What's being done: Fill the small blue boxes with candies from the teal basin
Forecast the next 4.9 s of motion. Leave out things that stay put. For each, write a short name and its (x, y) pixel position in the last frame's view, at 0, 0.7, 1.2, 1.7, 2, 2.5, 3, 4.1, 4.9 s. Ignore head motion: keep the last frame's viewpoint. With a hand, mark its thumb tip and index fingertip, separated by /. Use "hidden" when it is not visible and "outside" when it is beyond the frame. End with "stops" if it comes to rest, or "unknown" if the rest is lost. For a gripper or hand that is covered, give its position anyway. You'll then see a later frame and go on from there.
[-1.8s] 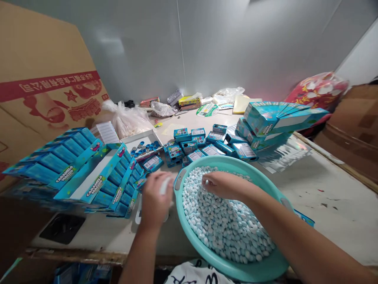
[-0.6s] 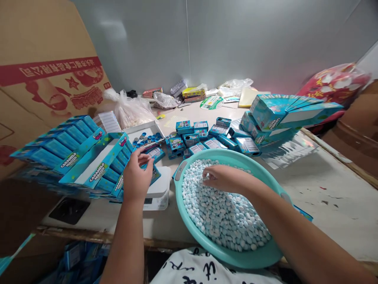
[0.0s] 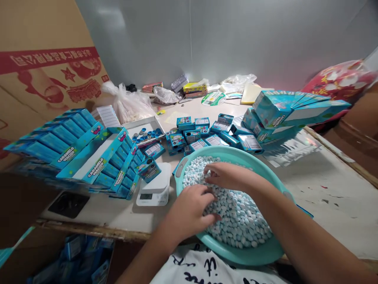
left hand: (217, 213)/(216, 199) (214, 207)/(216, 210) (211, 202)/(217, 200) (188, 183)/(185, 169) (148, 163)/(147, 156) (148, 162)/(148, 157) (200, 191)/(207, 174) (156, 167)/(148, 156) (158, 169)/(134, 153)
right hand: (207, 179)/(205, 177) (205, 178)/(205, 177) (205, 178)/(204, 177) (205, 178)/(204, 176) (206, 178)/(204, 176) (207, 178)/(205, 176) (214, 181)/(208, 180) (209, 148)/(203, 148) (209, 146)/(210, 163)

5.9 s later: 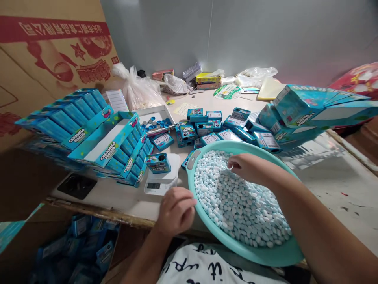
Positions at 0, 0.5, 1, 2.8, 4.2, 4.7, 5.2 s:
small blue candy box: (158, 163) (158, 163) (158, 154) (117, 103) (120, 104) stops
small blue candy box: hidden hidden hidden hidden (189, 135) (225, 154) (220, 158)
left hand: (190, 205)/(197, 202) (202, 209)/(206, 203) (164, 157)/(156, 144) (130, 113)/(115, 95) (180, 139)/(175, 137) (233, 171)/(215, 144) (231, 164)/(217, 145)
right hand: (233, 168)/(230, 171) (220, 174)/(221, 171) (221, 166)/(220, 172) (232, 176)/(216, 171) (223, 163)/(224, 127) unknown

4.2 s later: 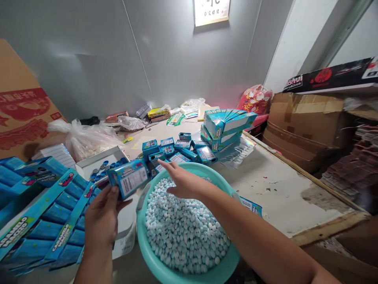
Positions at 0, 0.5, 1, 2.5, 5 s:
small blue candy box: (131, 178) (157, 189) (161, 191) (157, 183) (169, 185)
left hand: (118, 188)/(117, 185) (166, 203)/(148, 183) (169, 195)/(158, 179) (159, 179)/(152, 168) (176, 187)/(173, 176)

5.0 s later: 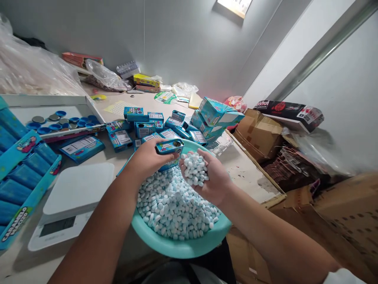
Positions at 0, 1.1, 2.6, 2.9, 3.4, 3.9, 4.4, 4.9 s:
small blue candy box: (169, 152) (177, 156) (176, 156) (180, 156) (176, 154) (178, 152) (174, 150) (174, 150)
handful of blue and white candies: (194, 169) (201, 138) (196, 141) (195, 138) (192, 139) hidden hidden hidden
left hand: (181, 155)/(173, 145) (184, 163)/(176, 155) (180, 157)/(185, 153) (180, 155)/(188, 155) (180, 158)/(186, 149) (180, 155)/(179, 145) (177, 152)/(172, 142) (178, 153)/(175, 143)
right hand: (195, 151)/(190, 150) (208, 121)/(205, 125) (201, 123)/(197, 130) (200, 122)/(195, 129) (200, 122)/(193, 132) (200, 123)/(187, 134) (197, 124)/(179, 122) (183, 133)/(183, 147)

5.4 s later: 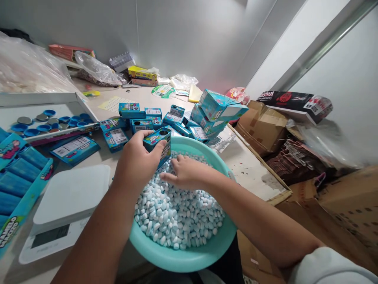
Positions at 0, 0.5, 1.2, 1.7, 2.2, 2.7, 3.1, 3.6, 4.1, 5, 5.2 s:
small blue candy box: (158, 145) (163, 145) (182, 160) (179, 159) (181, 159) (181, 158) (175, 152) (171, 151) (52, 164) (53, 189) (53, 189)
left hand: (166, 140)/(154, 133) (167, 142)/(159, 134) (184, 164)/(183, 159) (183, 164)/(178, 162) (184, 163)/(183, 157) (184, 163)/(185, 153) (179, 156)/(177, 152) (176, 151)/(171, 139) (59, 156)/(32, 169) outside outside
right hand: (157, 176)/(171, 171) (156, 182)/(170, 180) (201, 119)/(198, 131) (199, 121)/(198, 135) (203, 117)/(197, 136) (206, 115)/(188, 137) (184, 137)/(184, 144) (190, 133)/(186, 136) (157, 186)/(158, 168) (149, 199)/(144, 201) (155, 195)/(147, 197)

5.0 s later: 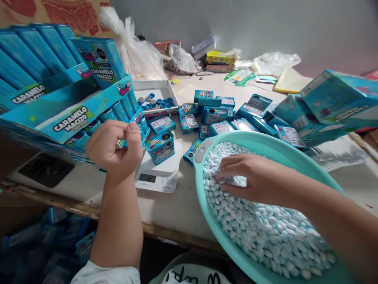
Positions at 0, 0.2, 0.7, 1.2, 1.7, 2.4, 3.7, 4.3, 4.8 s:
small blue candy box: (161, 148) (161, 148) (163, 145) (167, 132) (315, 117) (277, 143) (270, 159) (275, 162) (276, 160)
handful of blue and white candies: hidden hidden hidden hidden hidden hidden (325, 141) (316, 146) (333, 141)
left hand: (134, 126)/(131, 144) (134, 124)/(133, 144) (162, 136)/(155, 129) (175, 136)/(163, 123) (333, 121)/(298, 113) (285, 151)/(292, 125) (291, 171)/(291, 155) (300, 174)/(287, 160) (298, 172)/(295, 156)
right hand: (223, 185)/(215, 185) (227, 184)/(217, 181) (234, 188)/(223, 183) (238, 145)/(237, 148) (237, 162)/(241, 154) (237, 180)/(237, 174) (353, 115)/(337, 129) (360, 112)/(320, 126) (369, 113)/(334, 131)

